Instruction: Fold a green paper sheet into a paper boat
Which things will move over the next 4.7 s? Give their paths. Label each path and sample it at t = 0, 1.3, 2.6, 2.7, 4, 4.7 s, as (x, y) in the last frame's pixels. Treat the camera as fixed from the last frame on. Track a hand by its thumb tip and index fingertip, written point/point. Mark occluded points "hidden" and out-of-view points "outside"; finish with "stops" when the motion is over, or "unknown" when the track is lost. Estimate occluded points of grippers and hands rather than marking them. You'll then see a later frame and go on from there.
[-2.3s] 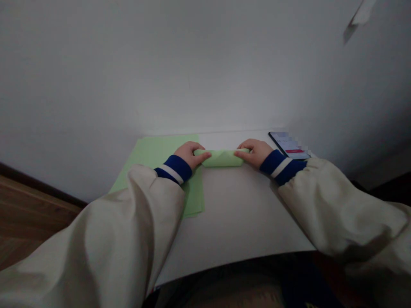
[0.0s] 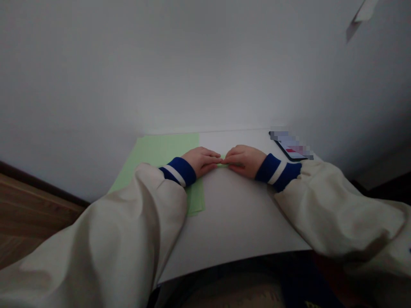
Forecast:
green paper boat: (222, 160) (221, 160) (221, 165) (221, 165) (232, 166) (222, 162)
left hand: (216, 165)/(223, 162) (217, 165)/(221, 152) (197, 166)/(196, 162) (196, 166)/(195, 162) (215, 165)/(216, 157) (205, 161)/(211, 161)
right hand: (230, 166)/(222, 165) (228, 170)/(218, 169) (244, 166)/(242, 168) (244, 165)/(242, 167) (237, 146)/(233, 152) (235, 163)/(227, 165)

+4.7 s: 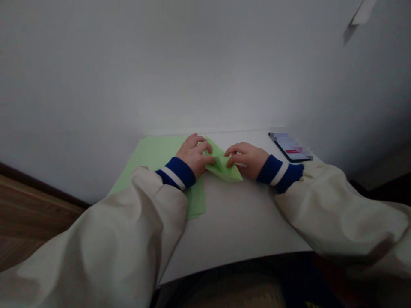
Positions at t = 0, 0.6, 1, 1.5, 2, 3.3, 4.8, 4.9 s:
green paper boat: (222, 163) (222, 163) (222, 162) (223, 159) (223, 143) (223, 141) (218, 155) (220, 155)
left hand: (206, 162)/(212, 163) (213, 173)/(219, 172) (209, 171)/(217, 166) (221, 171)/(221, 167) (218, 150)/(224, 147) (219, 151)/(222, 147) (204, 149)/(204, 143) (203, 150)/(203, 147)
right hand: (236, 165)/(228, 167) (233, 171)/(226, 174) (233, 171)/(226, 175) (231, 169)/(225, 166) (231, 151)/(223, 150) (230, 148)/(223, 148) (227, 164)/(226, 157) (232, 156)/(229, 152)

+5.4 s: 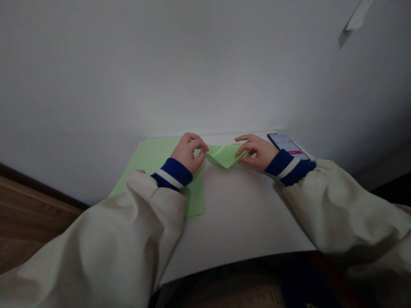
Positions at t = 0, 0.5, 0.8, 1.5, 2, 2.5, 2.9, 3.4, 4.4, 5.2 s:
green paper boat: (225, 156) (225, 154) (224, 153) (225, 154) (222, 153) (222, 150) (224, 149) (226, 152) (226, 154) (224, 132)
left hand: (202, 151)/(207, 150) (202, 152)/(208, 143) (203, 154)/(206, 146) (204, 155)/(204, 154) (205, 152)/(208, 146) (212, 161)/(215, 161) (219, 167)/(221, 156) (211, 160)/(213, 160) (206, 158)/(213, 144) (220, 137)/(219, 137)
right hand: (240, 159)/(238, 156) (245, 154)/(237, 145) (245, 153)/(239, 147) (244, 154)/(244, 153) (238, 166)/(235, 154) (238, 158)/(231, 155) (234, 160)/(232, 161) (245, 159)/(235, 155) (246, 157)/(238, 152) (231, 148)/(227, 138)

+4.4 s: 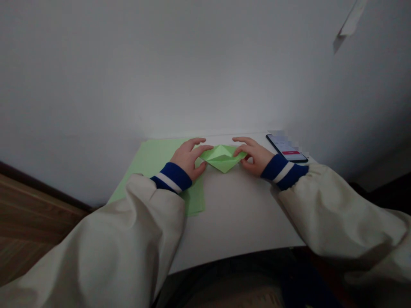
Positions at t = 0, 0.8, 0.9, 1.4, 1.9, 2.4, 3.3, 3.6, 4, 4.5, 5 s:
green paper boat: (223, 158) (221, 137) (222, 141) (223, 154) (214, 137) (213, 136) (218, 133) (221, 135) (217, 141) (219, 144) (220, 146)
left hand: (204, 162)/(211, 148) (217, 142)/(217, 141) (216, 140)/(216, 138) (223, 150)/(214, 139) (221, 145)/(210, 138) (222, 149)/(209, 134) (221, 153)/(219, 126) (220, 151)/(222, 124) (219, 155)/(220, 126) (221, 158)/(224, 127) (222, 161)/(215, 137)
right hand: (244, 161)/(235, 156) (229, 152)/(224, 142) (229, 148)/(223, 146) (223, 144)/(217, 134) (219, 151)/(210, 135) (223, 153)/(213, 135) (222, 153)/(219, 117) (220, 152)/(219, 116) (227, 154)/(217, 133) (227, 158)/(218, 140) (228, 159)/(228, 141)

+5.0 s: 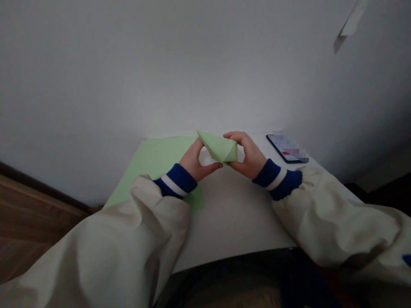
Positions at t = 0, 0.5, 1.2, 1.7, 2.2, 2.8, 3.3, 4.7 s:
green paper boat: (220, 148) (221, 144) (217, 145) (218, 156) (221, 158) (218, 161) (221, 149) (224, 153)
left hand: (223, 163)/(215, 139) (221, 161)/(221, 151) (211, 155)/(211, 149) (200, 151)/(207, 141) (202, 152)/(208, 151) (199, 153)/(203, 145) (201, 154)/(206, 147) (222, 171)/(223, 156)
right hand: (228, 161)/(228, 143) (230, 156)/(233, 139) (231, 156)/(233, 149) (228, 163)/(226, 165) (237, 150)/(235, 145) (242, 155)/(240, 152) (234, 155)/(238, 157) (226, 164)/(223, 164)

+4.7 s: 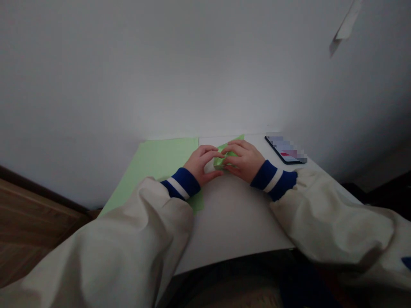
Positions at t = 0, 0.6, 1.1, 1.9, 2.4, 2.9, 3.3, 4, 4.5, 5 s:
green paper boat: (225, 154) (227, 158) (232, 154) (261, 141) (254, 135) (283, 133) stops
green paper sheet: (160, 162) (160, 162) (160, 162) (160, 162) (160, 162) (160, 162) (160, 162) (160, 162) (166, 158) (170, 155)
left hand: (222, 172)/(223, 157) (202, 157)/(206, 158) (204, 163)/(203, 143) (204, 169)/(207, 164) (203, 167)/(206, 161) (206, 148)/(211, 149) (196, 157)/(192, 148) (200, 159)/(194, 150) (200, 156)/(196, 150) unknown
right hand: (226, 165)/(224, 165) (242, 158)/(238, 147) (250, 150)/(254, 151) (269, 145)/(274, 146) (251, 148)/(252, 144) (211, 190)/(204, 187) (209, 187)/(207, 185) (210, 188)/(206, 185) (210, 185)/(202, 186) (204, 183)/(205, 175)

